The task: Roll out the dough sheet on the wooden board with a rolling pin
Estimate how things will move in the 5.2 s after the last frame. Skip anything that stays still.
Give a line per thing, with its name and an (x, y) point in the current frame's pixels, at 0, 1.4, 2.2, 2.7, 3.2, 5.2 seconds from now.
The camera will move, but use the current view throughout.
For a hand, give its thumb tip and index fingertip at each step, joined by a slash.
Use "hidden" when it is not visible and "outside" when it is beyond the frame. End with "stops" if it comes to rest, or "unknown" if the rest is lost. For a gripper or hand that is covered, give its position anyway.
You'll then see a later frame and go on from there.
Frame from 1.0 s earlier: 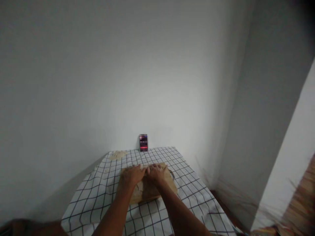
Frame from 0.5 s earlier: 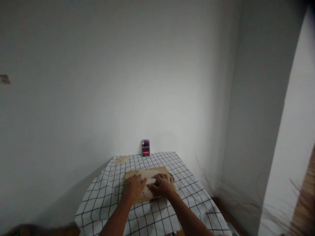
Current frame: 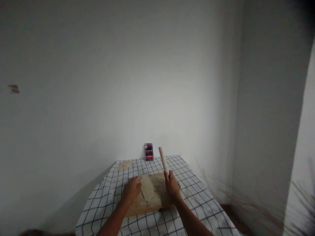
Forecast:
wooden rolling pin: (164, 163) (165, 166) (152, 181) (151, 177) stops
large dough sheet: (147, 187) hidden (152, 196) stops
right hand: (165, 173)/(165, 178) (165, 173)/(166, 178) (157, 172)/(158, 177) (156, 166)/(157, 170) (160, 173)/(161, 177) unknown

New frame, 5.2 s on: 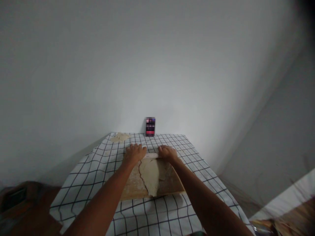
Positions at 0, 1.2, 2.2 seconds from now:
wooden rolling pin: (152, 155) (155, 166) (154, 159)
left hand: (143, 149)/(143, 150) (149, 161)/(147, 157) unknown

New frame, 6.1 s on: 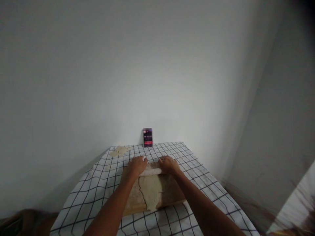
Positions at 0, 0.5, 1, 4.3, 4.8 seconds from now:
left hand: (145, 158)/(144, 160) (145, 161)/(143, 162) (145, 166)/(144, 168) (147, 160)/(146, 161) (146, 157)/(145, 161)
right hand: (160, 159)/(160, 163) (161, 161)/(161, 164) (163, 167)/(161, 166) (162, 158)/(163, 162) unknown

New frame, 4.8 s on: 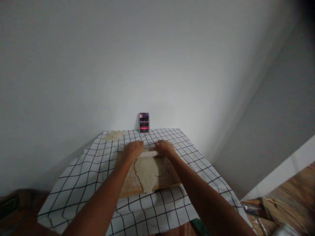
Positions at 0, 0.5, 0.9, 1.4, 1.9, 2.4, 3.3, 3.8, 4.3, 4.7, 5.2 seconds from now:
wooden rolling pin: (149, 154) (150, 157) (151, 161) (149, 152) (155, 142) (156, 140) (160, 136) (162, 136) stops
large dough sheet: (147, 171) (147, 171) (147, 171) (144, 169) (144, 166) (146, 164) (143, 159) (141, 156) (144, 142) (146, 162) (144, 165)
left hand: (141, 143)/(140, 147) (142, 151)/(141, 149) (143, 159)/(145, 155) (140, 191)/(146, 175) (142, 181)/(148, 175) (143, 173)/(146, 163) unknown

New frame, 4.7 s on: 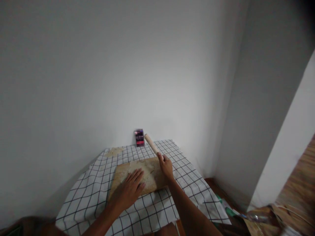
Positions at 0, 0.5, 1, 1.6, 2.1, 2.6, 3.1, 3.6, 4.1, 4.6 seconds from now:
wooden rolling pin: (154, 147) (153, 147) (152, 147) (153, 148) (143, 157) (141, 172) (139, 168) stops
left hand: (142, 185)/(146, 174) (138, 189)/(145, 180) (142, 188)/(148, 179) (143, 187)/(147, 179) (122, 167)/(126, 159) (133, 170)/(133, 163) (131, 158)/(131, 159) (131, 167)/(131, 161) (131, 166)/(131, 163) (131, 163)/(131, 163)
right hand: (159, 152)/(160, 162) (158, 153)/(160, 163) (158, 153)/(160, 163) (157, 152)/(160, 163) (149, 160)/(153, 165) (146, 165)/(145, 162) (144, 157)/(144, 159) (147, 165)/(148, 166) (146, 163)/(146, 163) (146, 160)/(145, 161)

